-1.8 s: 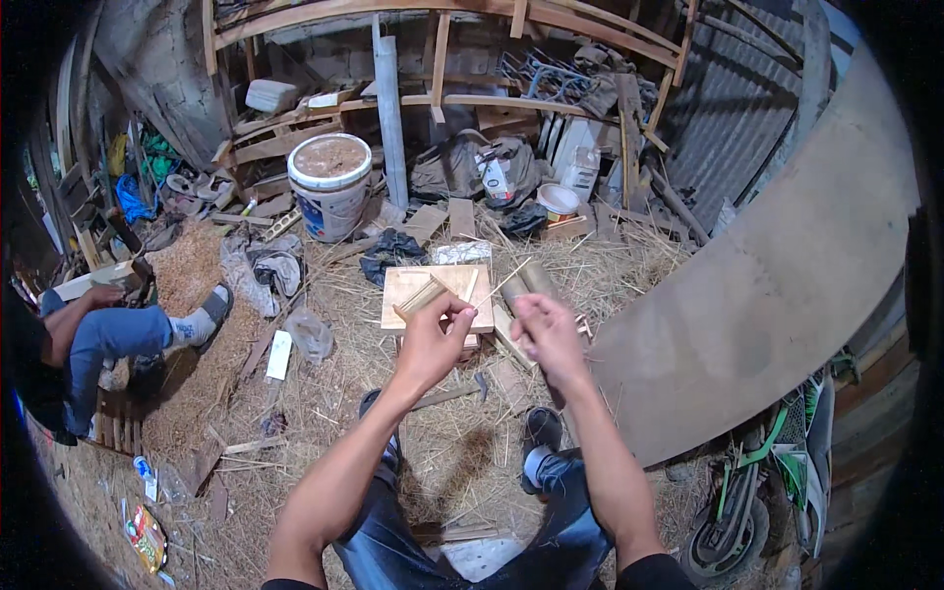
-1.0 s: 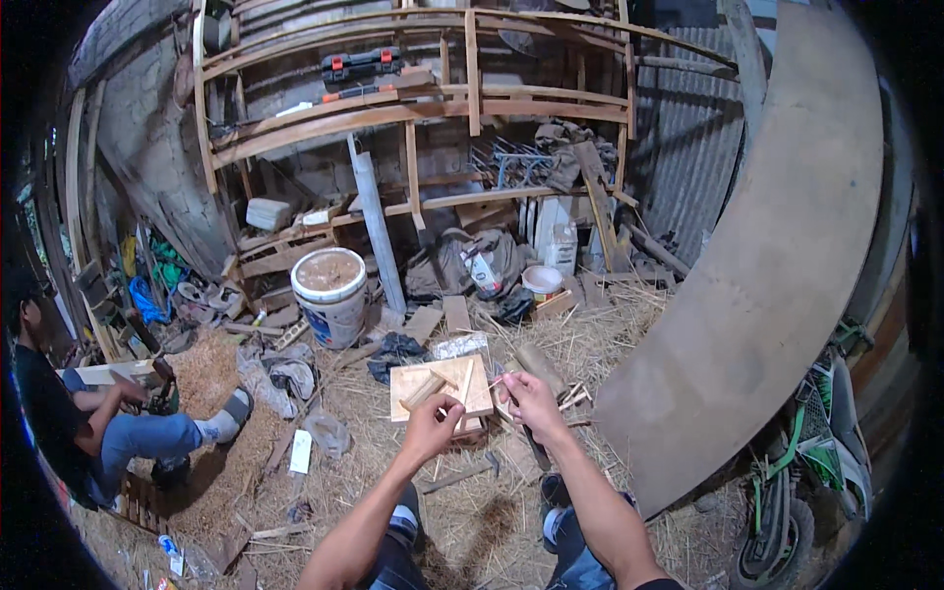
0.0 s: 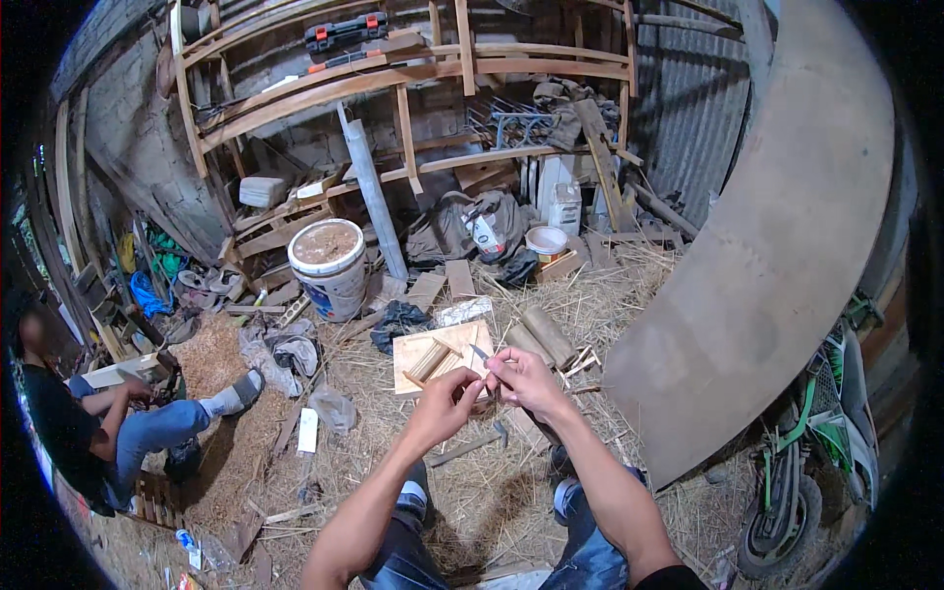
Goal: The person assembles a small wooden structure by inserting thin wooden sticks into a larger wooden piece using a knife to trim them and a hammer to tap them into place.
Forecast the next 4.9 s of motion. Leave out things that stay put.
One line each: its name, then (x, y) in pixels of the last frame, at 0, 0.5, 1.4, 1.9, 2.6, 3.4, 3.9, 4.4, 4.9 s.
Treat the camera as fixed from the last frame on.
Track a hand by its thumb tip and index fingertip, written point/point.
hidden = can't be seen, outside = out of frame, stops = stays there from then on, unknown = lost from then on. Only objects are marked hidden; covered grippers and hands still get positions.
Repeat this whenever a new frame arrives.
knife with dark handle: (510, 383) (519, 388) (536, 397) (532, 390) (504, 392) (557, 386) (545, 390) (508, 394) (514, 396)
long thin bamboo stick: (494, 366) (504, 349) (488, 346) (504, 351) (497, 346) (489, 347) (499, 360) (501, 348) (507, 352)
right hand: (490, 361)/(490, 367) (497, 355)/(499, 360) (518, 343)/(516, 351) (501, 349)/(506, 364) (486, 364)/(482, 368) (541, 333)/(533, 336) (520, 333)/(515, 346) (491, 360)/(487, 371) (496, 357)/(499, 366)

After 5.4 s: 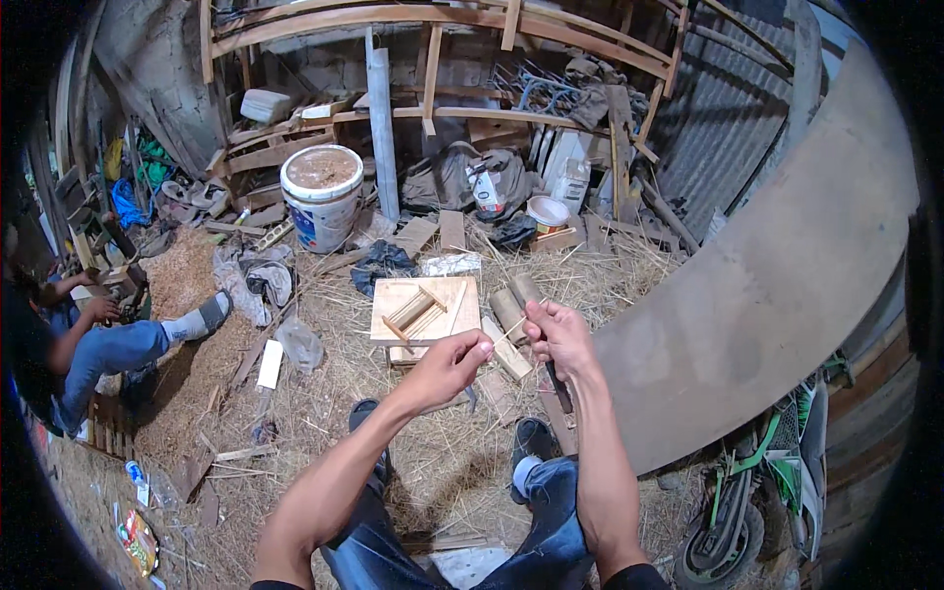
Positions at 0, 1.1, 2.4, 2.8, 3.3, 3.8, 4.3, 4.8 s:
knife with dark handle: (549, 363) (530, 376) (544, 371) (522, 375) (533, 367) (541, 367) (563, 354) (504, 368)
long thin bamboo stick: (516, 326) (511, 320) (516, 328) (514, 306) (521, 310) (522, 319) (528, 321) (519, 302)
left hand: (492, 346)/(488, 362) (484, 345)/(482, 364) (477, 362)/(471, 359) (480, 341)/(475, 344) (478, 345)/(472, 347) (483, 351)/(476, 353) (484, 357)/(479, 360) (470, 342)/(465, 345)
right hand: (537, 298)/(533, 313) (512, 312)/(510, 326) (533, 306)/(529, 319) (513, 319)/(503, 326) (522, 307)/(511, 314) (524, 306)/(517, 321) (564, 286)/(554, 299) (492, 320)/(482, 327)

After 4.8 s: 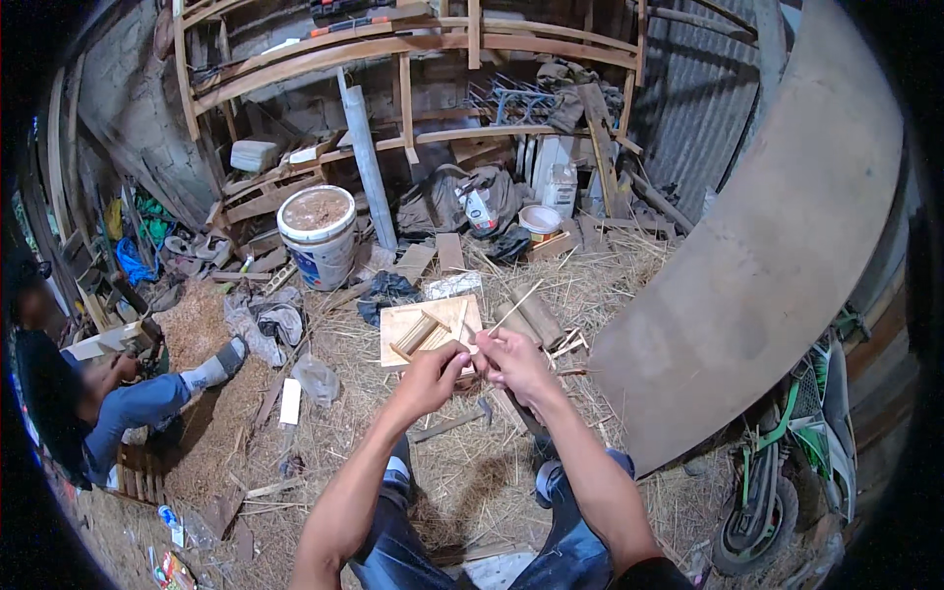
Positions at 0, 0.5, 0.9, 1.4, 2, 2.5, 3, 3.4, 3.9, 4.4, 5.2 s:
knife with dark handle: (501, 378) (566, 361) (541, 346) (500, 349) (520, 355) (527, 351) (529, 353) (528, 354) (521, 355) (530, 358) (547, 354)
long thin bamboo stick: (507, 314) (512, 339) (427, 326) (471, 319) (492, 330) (499, 342) (503, 311) (512, 295) (503, 341) (514, 301) (540, 311)
small wooden frame with thin rods: (417, 335) (417, 335) (417, 335) (417, 335) (420, 335) (422, 335) (414, 327) (463, 326) (459, 340) (450, 348) (459, 341)
left hand: (466, 358)/(463, 361) (464, 378)/(458, 390) (426, 337)/(434, 344) (469, 335)/(469, 337) (484, 326)/(486, 329) (415, 359)/(405, 342) (407, 341)/(408, 340) (438, 347)/(453, 343) (476, 327)/(460, 305) (456, 335)/(447, 312) (455, 338)/(451, 316)
right hand: (484, 334)/(476, 342) (552, 300)/(545, 313) (521, 338)/(528, 339) (476, 351)/(484, 349) (497, 348)/(499, 350) (508, 349)/(505, 348) (500, 338)/(500, 347) (505, 322)/(495, 327) (489, 342)/(484, 340) (506, 329)/(497, 331) (542, 308)/(528, 311)

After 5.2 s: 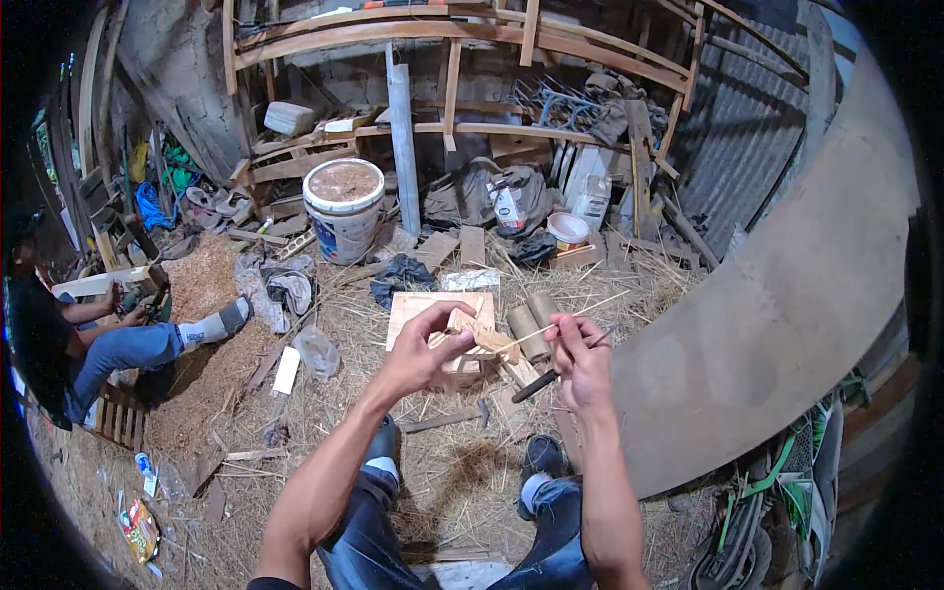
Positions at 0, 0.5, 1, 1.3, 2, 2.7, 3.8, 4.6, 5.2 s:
knife with dark handle: (561, 367) (559, 364) (548, 364) (554, 363) (557, 348) (529, 360) (512, 372) (490, 389) (502, 380)
long thin bamboo stick: (561, 322) (567, 323) (563, 331) (563, 331) (521, 301) (516, 252) (527, 275) (507, 311) (500, 299)
small wooden frame with thin rods: (472, 339) (482, 351) (482, 357) (484, 358) (468, 364) (490, 359) (478, 320) (471, 326) (473, 308)
left hand: (468, 336)/(467, 312) (481, 357)/(477, 327) (488, 360)/(484, 334) (489, 363)/(486, 334) (494, 351)/(478, 326) (480, 321)/(485, 308) (445, 326)/(469, 329) (436, 328)/(461, 331) (439, 316)/(462, 320)
right hand: (564, 319)/(548, 320) (528, 341)/(524, 335) (516, 343)/(511, 337) (518, 342)/(513, 337) (531, 325)/(531, 322) (503, 328)/(505, 323) (492, 331)/(489, 335) (468, 357)/(467, 359) (467, 364)/(464, 356)

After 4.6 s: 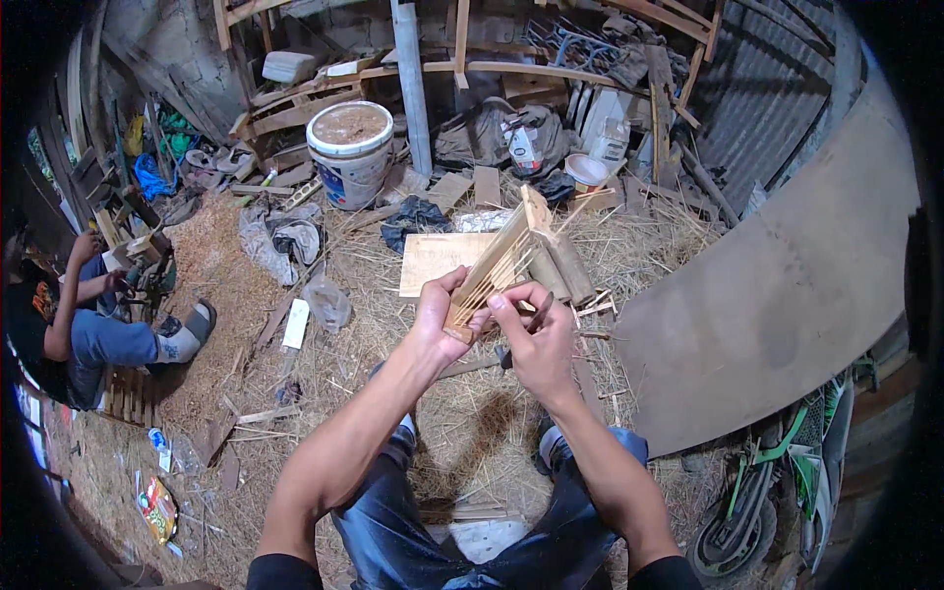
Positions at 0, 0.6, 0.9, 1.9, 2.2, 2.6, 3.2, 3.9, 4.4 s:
knife with dark handle: (524, 336) (536, 326) (536, 338) (537, 353) (537, 354) (532, 355) (524, 353) (527, 361) (526, 365)
long thin bamboo stick: (543, 248) (534, 234) (551, 260) (564, 269) (562, 274) (559, 280) (553, 281) (565, 303) (570, 308)
small wooden frame with thin rods: (499, 265) (501, 246) (511, 262) (519, 283) (518, 286) (516, 288) (513, 287) (520, 278) (522, 275)
left hand: (459, 268)/(487, 272) (463, 255)/(488, 259) (469, 265)/(498, 268) (483, 290)/(512, 297) (483, 290)/(512, 296) (475, 291)/(510, 292) (473, 288)/(505, 292) (468, 265)/(490, 271) (470, 257)/(494, 265)
right hand: (499, 300)/(497, 302) (497, 308)/(493, 299) (495, 324)/(495, 320) (492, 343)/(486, 332) stops

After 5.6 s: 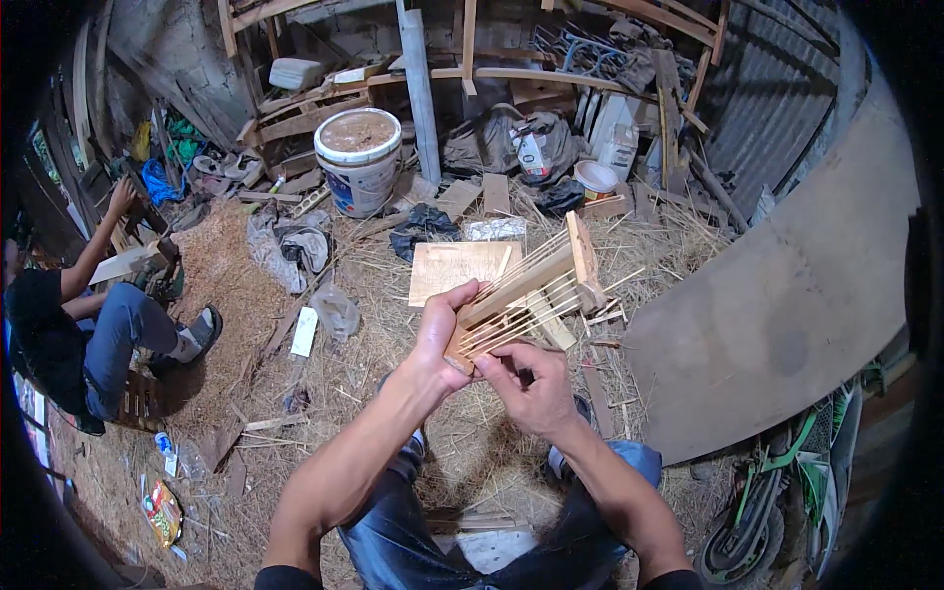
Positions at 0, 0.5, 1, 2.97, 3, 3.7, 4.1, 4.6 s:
knife with dark handle: (524, 376) (523, 346) (515, 349) (547, 285) (549, 267) (514, 289) (521, 276) (525, 287)
small wooden frame with thin rods: (522, 289) (514, 284) (515, 284) (428, 274) (434, 274) (494, 304) (483, 296) (476, 288)
left hand: (474, 283)/(497, 287) (447, 272)/(481, 277) (449, 275)/(479, 282) (436, 267)/(438, 259) (435, 265)/(439, 260) (508, 319)/(504, 285) (489, 308)/(482, 271) (484, 302)/(481, 268)
right hand: (483, 361)/(486, 356) (491, 344)/(489, 342) (483, 342)/(480, 347) (566, 280)/(543, 275) (564, 284)/(542, 279) (514, 310)/(508, 290) (531, 293)/(527, 286) (535, 300)/(528, 308)

